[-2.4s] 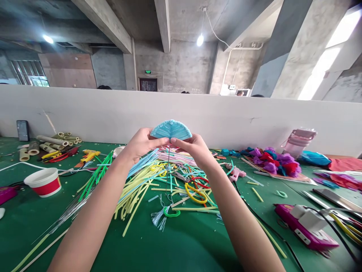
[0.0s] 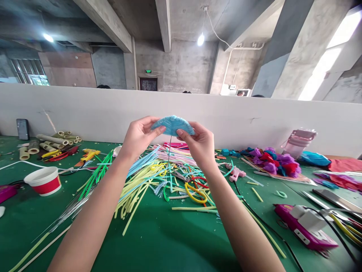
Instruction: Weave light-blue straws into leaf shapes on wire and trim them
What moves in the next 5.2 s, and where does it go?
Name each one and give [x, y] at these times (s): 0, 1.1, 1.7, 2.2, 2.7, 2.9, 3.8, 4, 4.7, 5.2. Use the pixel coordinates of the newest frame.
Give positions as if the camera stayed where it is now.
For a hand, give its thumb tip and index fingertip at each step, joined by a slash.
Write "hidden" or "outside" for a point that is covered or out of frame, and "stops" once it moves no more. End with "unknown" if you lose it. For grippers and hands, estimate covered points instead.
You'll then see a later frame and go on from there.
light-blue woven leaf on wire frame: [172, 127] [148, 111] [163, 136] [179, 151] [182, 153] [182, 153] [187, 149] [186, 149] [185, 148] [189, 140]
long light-blue straw: hidden hidden hidden hidden hidden hidden [160, 129] [155, 145] [163, 146] [163, 132]
left hand: [168, 127]/[165, 120] [149, 111]/[150, 111] [163, 130]/[162, 133] [169, 143]/[167, 153] [154, 178]/[155, 175] [158, 176]/[157, 173] [152, 137]/[152, 137] [161, 147]/[163, 148] [163, 152]/[166, 153] [159, 134]/[158, 134]
right hand: [179, 129]/[179, 125] [186, 135]/[180, 124] [191, 151]/[182, 145] [178, 143]/[177, 146] [181, 145]/[179, 147] [182, 145]/[180, 148] [189, 139]/[187, 143] [188, 140]/[187, 144] [188, 139]/[184, 136] [195, 139]/[191, 139]

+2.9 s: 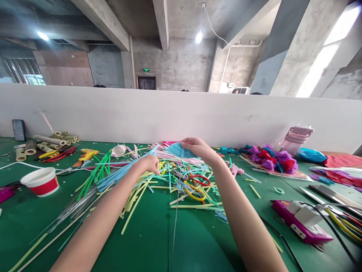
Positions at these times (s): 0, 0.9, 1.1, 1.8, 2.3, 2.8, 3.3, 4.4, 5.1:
light-blue woven leaf on wire frame: [180, 151] [185, 148] [185, 148] [183, 146] [186, 139] [184, 150] [182, 156] [164, 180] [165, 180]
long light-blue straw: hidden [158, 128] [152, 144] [161, 145] [160, 131] [136, 137] [131, 148] hidden hidden
left hand: [157, 175]/[155, 172] [150, 136]/[150, 136] [159, 146]/[161, 146] [161, 150]/[164, 152] [156, 133]/[156, 133] [151, 140]/[153, 142] [153, 155]/[154, 157] [151, 183]/[150, 186] [151, 181]/[150, 184]
right hand: [180, 143]/[178, 146] [187, 138]/[185, 142] [186, 138]/[185, 142] [186, 137]/[182, 134] [192, 138]/[188, 138] [184, 142]/[184, 146] [181, 150]/[181, 153] [173, 196]/[170, 191] [171, 190]/[172, 188]

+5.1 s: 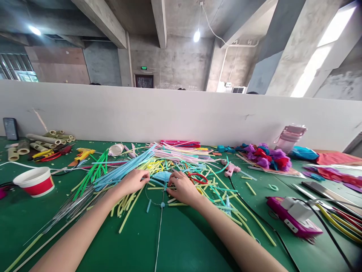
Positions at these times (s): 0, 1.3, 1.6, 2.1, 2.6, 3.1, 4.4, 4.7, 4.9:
long light-blue straw: hidden hidden hidden hidden hidden hidden hidden [144, 169] [150, 160]
left hand: [148, 179]/[147, 183] [148, 177]/[152, 179] [150, 175]/[152, 177] [153, 175]/[153, 177] [156, 175]/[158, 177] [155, 173]/[158, 174] [151, 177]/[142, 182] [149, 179]/[148, 180] [154, 178]/[154, 174]
right hand: [169, 188]/[170, 187] [182, 175]/[181, 177] [181, 174]/[180, 177] [182, 174]/[181, 176] [177, 171]/[178, 173] [170, 182]/[171, 181] [168, 177]/[170, 182] [169, 183]/[168, 182] [168, 183]/[169, 183]

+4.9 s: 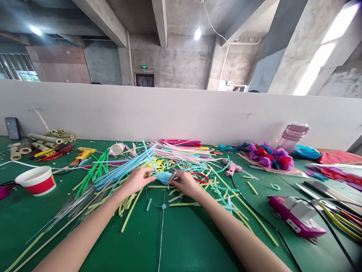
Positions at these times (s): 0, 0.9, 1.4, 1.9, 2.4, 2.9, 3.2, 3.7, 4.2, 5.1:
long light-blue straw: [151, 159] [136, 205] [143, 195] [148, 171] [156, 160] [169, 157] [171, 157] [166, 157] [168, 157] [178, 151]
left hand: [155, 177]/[155, 173] [158, 184]/[164, 185] [157, 193]/[161, 183] [160, 183]/[156, 184] [162, 175]/[160, 179] [165, 175]/[163, 180] [165, 176]/[164, 180] [166, 177]/[165, 177] [164, 175]/[162, 172] [163, 173]/[161, 173]
right hand: [169, 182]/[170, 182] [169, 180]/[170, 182] [170, 179]/[171, 183] [168, 180]/[169, 182] [168, 181]/[168, 182] [165, 180]/[169, 184] [166, 180]/[169, 183] [169, 175]/[167, 182] [164, 176]/[166, 184] [171, 169]/[172, 171]

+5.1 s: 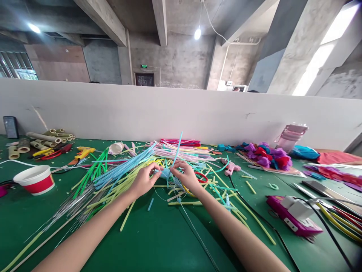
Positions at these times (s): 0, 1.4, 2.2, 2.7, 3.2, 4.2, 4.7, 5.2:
long light-blue straw: [178, 150] [180, 153] [185, 152] [176, 155] [175, 155] hidden hidden hidden
left hand: [162, 172]/[160, 172] [160, 181]/[158, 182] [159, 179]/[158, 180] [163, 184]/[165, 177] [162, 185]/[166, 178] [161, 182]/[163, 182] [161, 181]/[165, 180] [161, 180]/[162, 180]
right hand: [171, 168]/[172, 170] [171, 171]/[173, 176] [174, 168]/[177, 171] [169, 174]/[172, 179] [165, 177]/[167, 179] [169, 181]/[164, 180] [170, 179]/[168, 181] [171, 179]/[170, 180]

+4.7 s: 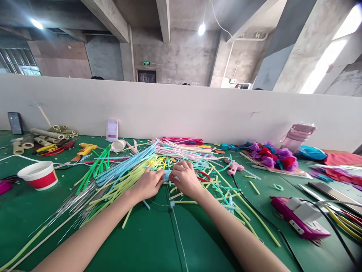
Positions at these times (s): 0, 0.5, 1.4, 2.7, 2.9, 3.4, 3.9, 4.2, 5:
light-blue woven leaf on wire frame: [167, 176] [168, 174] [168, 172] [173, 171] [172, 170] [173, 169] [187, 164] [188, 163] [176, 179]
long light-blue straw: hidden hidden hidden [192, 219] [195, 220] [197, 219] [198, 212] [197, 211] [185, 221]
left hand: [163, 179]/[167, 178] [163, 178]/[164, 178] [166, 174]/[167, 165] [153, 156]/[160, 160] [153, 157]/[165, 167] [148, 154]/[166, 165] [167, 177]/[165, 183] [168, 179]/[164, 183] [163, 169]/[161, 175]
right hand: [173, 177]/[170, 179] [174, 178]/[172, 179] [170, 175]/[164, 170] [176, 162]/[174, 169] [177, 161]/[175, 167] [177, 161]/[177, 167] [189, 157]/[188, 160] [188, 158]/[187, 160] [169, 182]/[171, 170]

